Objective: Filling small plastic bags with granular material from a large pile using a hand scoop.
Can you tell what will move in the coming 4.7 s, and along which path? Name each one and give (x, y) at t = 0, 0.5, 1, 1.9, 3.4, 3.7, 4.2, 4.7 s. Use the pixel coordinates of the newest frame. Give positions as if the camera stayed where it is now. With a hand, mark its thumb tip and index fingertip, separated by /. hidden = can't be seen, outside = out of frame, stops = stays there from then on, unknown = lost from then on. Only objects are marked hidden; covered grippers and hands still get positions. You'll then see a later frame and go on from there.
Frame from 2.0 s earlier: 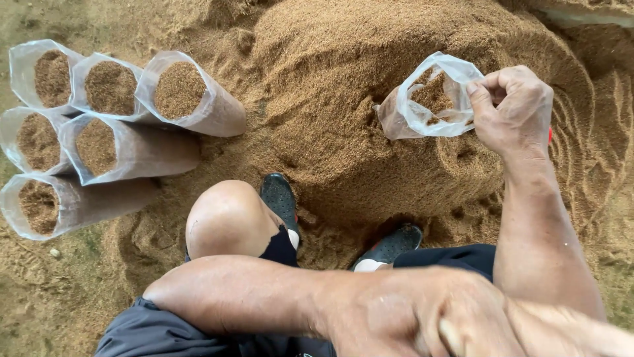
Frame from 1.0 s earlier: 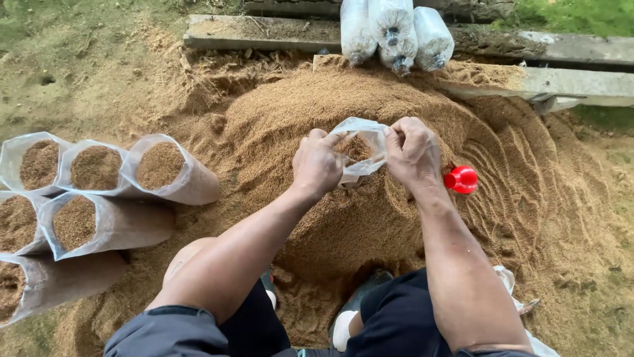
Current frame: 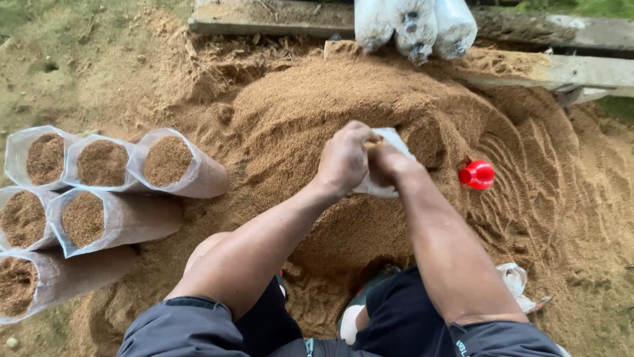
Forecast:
translucent plastic bag of granules: (381, 164) (376, 161) (373, 157) (375, 155) (377, 149) (375, 146) (378, 139) (388, 130)
red funnel-shaped scoop: (477, 176) (477, 176) (477, 176) (477, 176) (477, 176) (465, 160) (458, 167) (444, 202)
left hand: (362, 147)/(377, 144) (361, 141)/(373, 136) (363, 138)/(356, 125) (360, 138)/(354, 138) (345, 147)/(362, 113) (349, 149)/(357, 110) (358, 130)/(361, 118) (364, 119)/(368, 106)
right hand: (373, 149)/(375, 156) (382, 154)/(370, 152) (377, 163)/(366, 162) (399, 131)/(394, 138) (477, 174)/(502, 168) (473, 174)/(488, 165) (473, 186)/(470, 178) (453, 207)/(456, 212)

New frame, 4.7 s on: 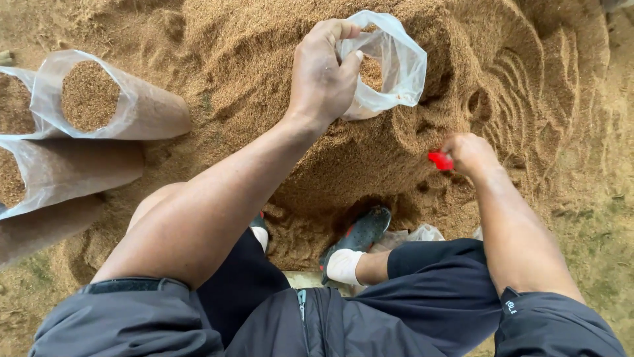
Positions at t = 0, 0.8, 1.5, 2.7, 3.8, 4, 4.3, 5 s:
translucent plastic bag of granules: (382, 69) (388, 72) (393, 64) (388, 64) (386, 82) (384, 84) (393, 85) (384, 88)
red funnel-shaped scoop: (441, 160) (426, 131) (453, 80) (428, 53) (387, 111) stops
left hand: (353, 54)/(360, 36) (358, 61)/(372, 25) (371, 48)/outside (373, 47)/(377, 12) (362, 58)/(380, 46) (362, 60)/(379, 60) (373, 62)/(393, 46) (367, 57)/(367, 60)
right hand: (445, 156)/(448, 162) (427, 123)/(427, 126) (475, 73)/(453, 71) (441, 58)/(496, 20) (415, 47)/(412, 53) (374, 56)/(367, 65) (384, 53)/(373, 57) (398, 95)/(386, 92)

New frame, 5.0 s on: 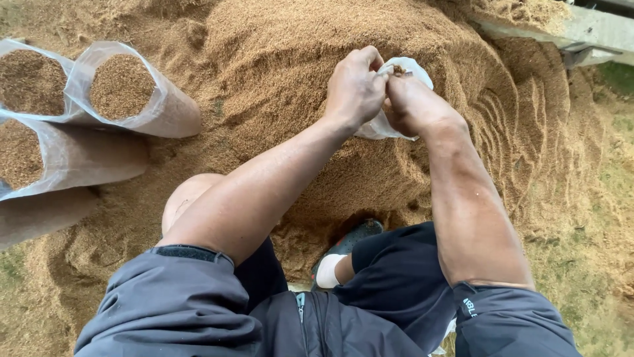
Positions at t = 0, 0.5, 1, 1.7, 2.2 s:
translucent plastic bag of granules: (390, 103) (385, 95) (382, 101) (379, 112) (365, 110)
left hand: (377, 74)/(378, 77) (366, 64)/(362, 69) (373, 81)/(379, 88) (364, 62)/(371, 79) (345, 54)/(355, 71)
right hand: (401, 112)/(390, 109) (419, 45)/(433, 64) (423, 67)/(419, 70) (396, 96)/(388, 96) (397, 85)/(403, 86)

